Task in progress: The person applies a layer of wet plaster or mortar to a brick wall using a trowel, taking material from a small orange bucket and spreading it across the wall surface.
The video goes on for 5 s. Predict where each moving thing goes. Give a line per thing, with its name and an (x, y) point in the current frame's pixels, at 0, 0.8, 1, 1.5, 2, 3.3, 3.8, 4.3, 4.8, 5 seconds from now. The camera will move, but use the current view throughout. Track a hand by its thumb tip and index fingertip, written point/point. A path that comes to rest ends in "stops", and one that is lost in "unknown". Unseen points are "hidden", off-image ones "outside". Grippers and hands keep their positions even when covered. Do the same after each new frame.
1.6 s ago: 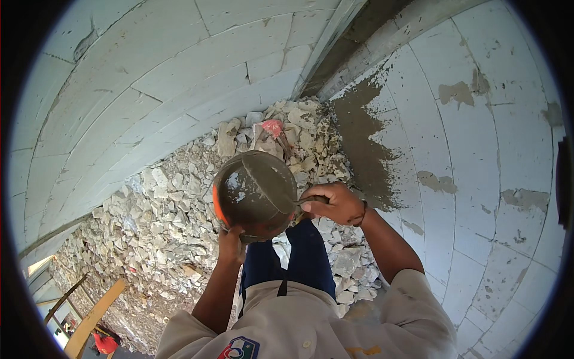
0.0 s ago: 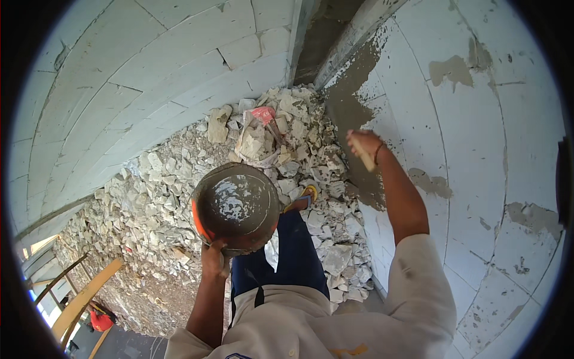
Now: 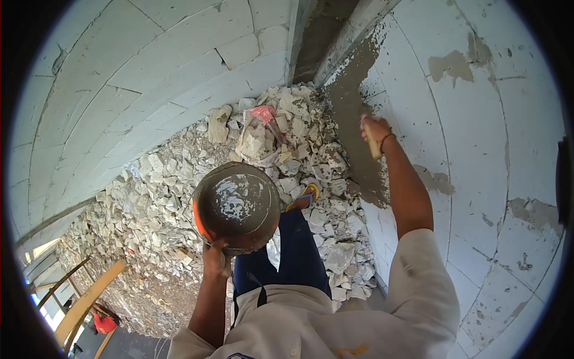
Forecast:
small orange mortar bucket: (236, 208) (248, 201) (241, 203) (253, 210) (250, 215) (276, 209) (255, 206) (269, 211) (280, 205) (269, 203)
wooden-handled trowel: (364, 121) (270, 207) (283, 196) (317, 170) (283, 222) (305, 213) (270, 230) (329, 194) (303, 215) (274, 230)
left hand: (225, 239)/(222, 223) (232, 231)/(234, 216) (227, 235)/(227, 220) (234, 239)/(235, 222) (226, 237)/(230, 221) (258, 230)/(257, 218) (241, 233)/(239, 219) (252, 235)/(250, 220) (262, 230)/(263, 216) (251, 229)/(251, 214)
right hand: (359, 117)/(360, 125) (296, 228)/(303, 219) (313, 196)/(308, 193) (350, 189)/(357, 176) (298, 248)/(308, 242) (318, 231)/(324, 228) (293, 237)/(291, 231) (354, 210)/(360, 205) (314, 236)/(321, 231) (297, 245)/(299, 235)

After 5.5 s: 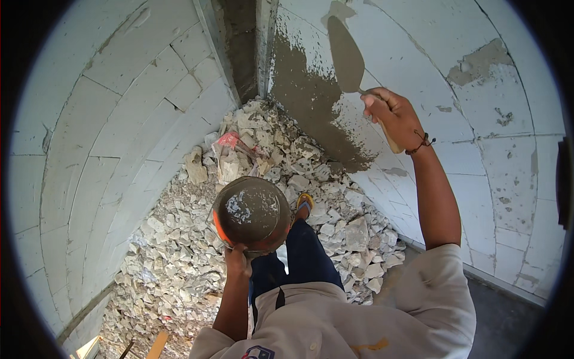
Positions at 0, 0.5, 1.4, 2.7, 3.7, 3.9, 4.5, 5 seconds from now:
small orange mortar bucket: (251, 215) (271, 216) (278, 248) (265, 266) (301, 241) (291, 245) (295, 250) (304, 245)
wooden-handled trowel: (350, 68) (301, 214) (351, 99) (293, 264) (319, 239) (304, 258) (352, 199) (324, 243)
left hand: (243, 242)/(237, 228) (256, 242)/(251, 224) (279, 274)/(271, 263) (265, 291)/(256, 278) (291, 267)/(284, 255) (286, 272)/(278, 259) (288, 273)/(281, 262) (294, 270)/(287, 254)
right hand: (364, 104)/(364, 107) (319, 231)/(328, 226) (361, 118)/(358, 122) (314, 256)/(312, 254) (335, 252)/(340, 244) (328, 264)/(328, 256) (376, 211)/(379, 203) (338, 257)/(344, 251)

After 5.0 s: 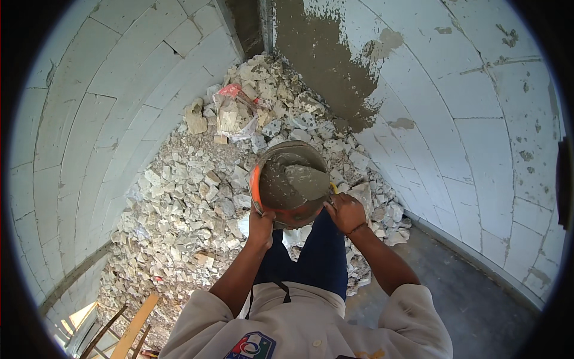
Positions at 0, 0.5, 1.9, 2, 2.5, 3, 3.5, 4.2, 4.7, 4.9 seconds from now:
small orange mortar bucket: (288, 184) (278, 201) (294, 232) (292, 234) (307, 238) (286, 243) (270, 249) (306, 236) (275, 249) (273, 254)
wooden-handled trowel: (311, 184) (323, 177) (337, 213) (370, 170) (337, 234) (296, 243) (388, 149) (327, 237) (308, 266) (386, 161)
left hand: (273, 212)/(267, 193) (274, 225)/(267, 213) (294, 259)/(287, 248) (292, 261)/(287, 249) (297, 263)/(290, 249) (275, 268)/(271, 255) (267, 274)/(263, 263) (292, 264)/(288, 250) (271, 274)/(266, 262) (271, 279)/(266, 268)
right hand: (327, 202)/(335, 198) (343, 174)/(343, 182) (354, 209)/(351, 212) (369, 167)/(369, 172) (351, 241)/(358, 236) (313, 256)/(318, 250) (389, 162)/(388, 163) (344, 251)/(348, 247) (336, 267)/(331, 259) (398, 174)/(396, 175)

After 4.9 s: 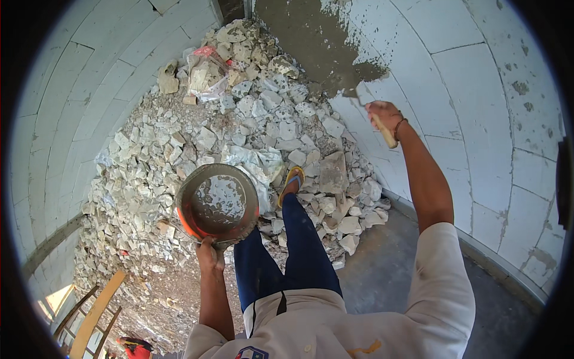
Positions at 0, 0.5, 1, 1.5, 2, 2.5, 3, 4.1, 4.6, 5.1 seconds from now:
small orange mortar bucket: (217, 205) (239, 213) (216, 199) (198, 213) (208, 176) (163, 190) (165, 214) (155, 228) (163, 226) (171, 248)
wooden-handled trowel: (352, 92) (298, 221) (232, 204) (314, 112) (299, 141) (191, 195) (190, 213) (169, 231) (163, 238) (350, 53)
left hand: (213, 235)/(209, 223) (219, 246)/(213, 221) (202, 238)/(200, 217) (195, 250)/(192, 236) (194, 217)/(194, 196) (160, 227)/(149, 195) (162, 246)/(151, 218) (154, 261)/(145, 238) (161, 259)/(159, 242) (170, 276)/(170, 263)
right hand: (367, 107)/(365, 111) (328, 235)/(337, 228) (263, 230)/(274, 217) (337, 113)/(335, 119) (348, 156)/(360, 139) (215, 215)/(229, 207) (212, 223)/(220, 217) (184, 246)/(192, 236) (185, 254)/(191, 241) (353, 64)/(353, 74)

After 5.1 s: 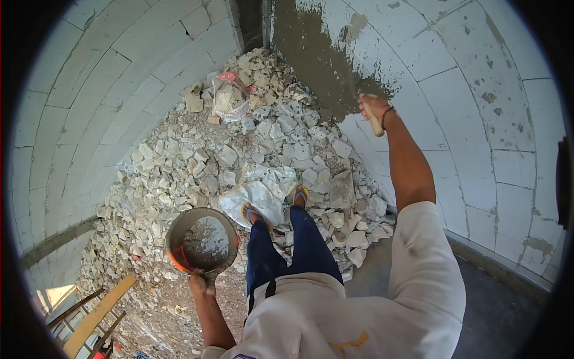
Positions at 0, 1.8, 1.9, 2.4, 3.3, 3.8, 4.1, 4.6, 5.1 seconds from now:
small orange mortar bucket: (202, 241) (211, 207) (212, 207) (207, 234) (188, 216) (175, 213) (163, 219) (159, 231) (186, 222)
wooden-handled trowel: (353, 88) (216, 217) (214, 215) (209, 222) (272, 201) (200, 185) (181, 210) (173, 236) (183, 220)
left hand: (199, 266)/(198, 256) (201, 231)/(198, 217) (202, 231)/(200, 217) (198, 250)/(200, 248) (175, 236)/(169, 225) (167, 227)/(156, 208) (155, 233)/(143, 217) (156, 248)/(144, 234) (176, 248)/(166, 236)
right hand: (355, 97)/(356, 104) (234, 230)/(243, 220) (234, 229)/(242, 220) (239, 221)/(241, 215) (307, 212)/(313, 201) (221, 192)/(224, 189) (200, 213)/(203, 209) (183, 241)/(189, 228) (208, 230)/(214, 218)

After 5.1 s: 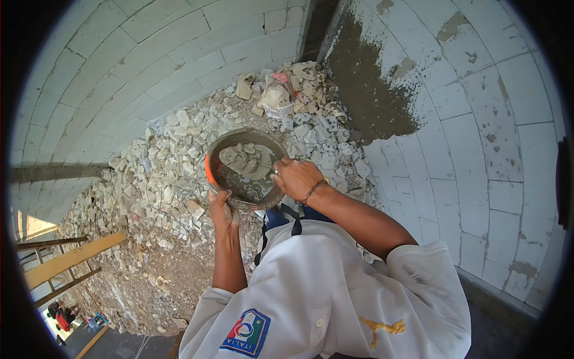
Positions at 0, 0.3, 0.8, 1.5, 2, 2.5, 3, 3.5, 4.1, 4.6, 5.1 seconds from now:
small orange mortar bucket: (248, 169) (246, 183) (267, 164) (285, 146) (247, 162) (235, 189) (267, 172) (286, 140) (246, 128) (281, 136) (267, 148)
wooden-handled trowel: (254, 162) (281, 151) (411, 49) (279, 161) (244, 167) (264, 168) (418, 37) (342, 123) (302, 98) (338, 114) (255, 141)
left hand: (228, 190)/(221, 177) (229, 203)/(222, 193) (245, 183)/(240, 170) (266, 155)/(265, 138) (228, 179)/(222, 164) (217, 207)/(214, 199) (250, 194)/(243, 185) (255, 152)/(255, 144) (224, 153)/(242, 149) (267, 152)/(272, 152) (260, 169)/(263, 162)
right hand: (275, 176)/(282, 169) (312, 157)/(312, 163) (425, 72)/(423, 74) (291, 172)/(296, 170) (262, 179)/(270, 175) (294, 173)/(293, 169) (418, 51)/(415, 56) (339, 130)/(331, 136) (284, 121)/(291, 116) (337, 138)/(351, 137) (274, 149)/(277, 146)

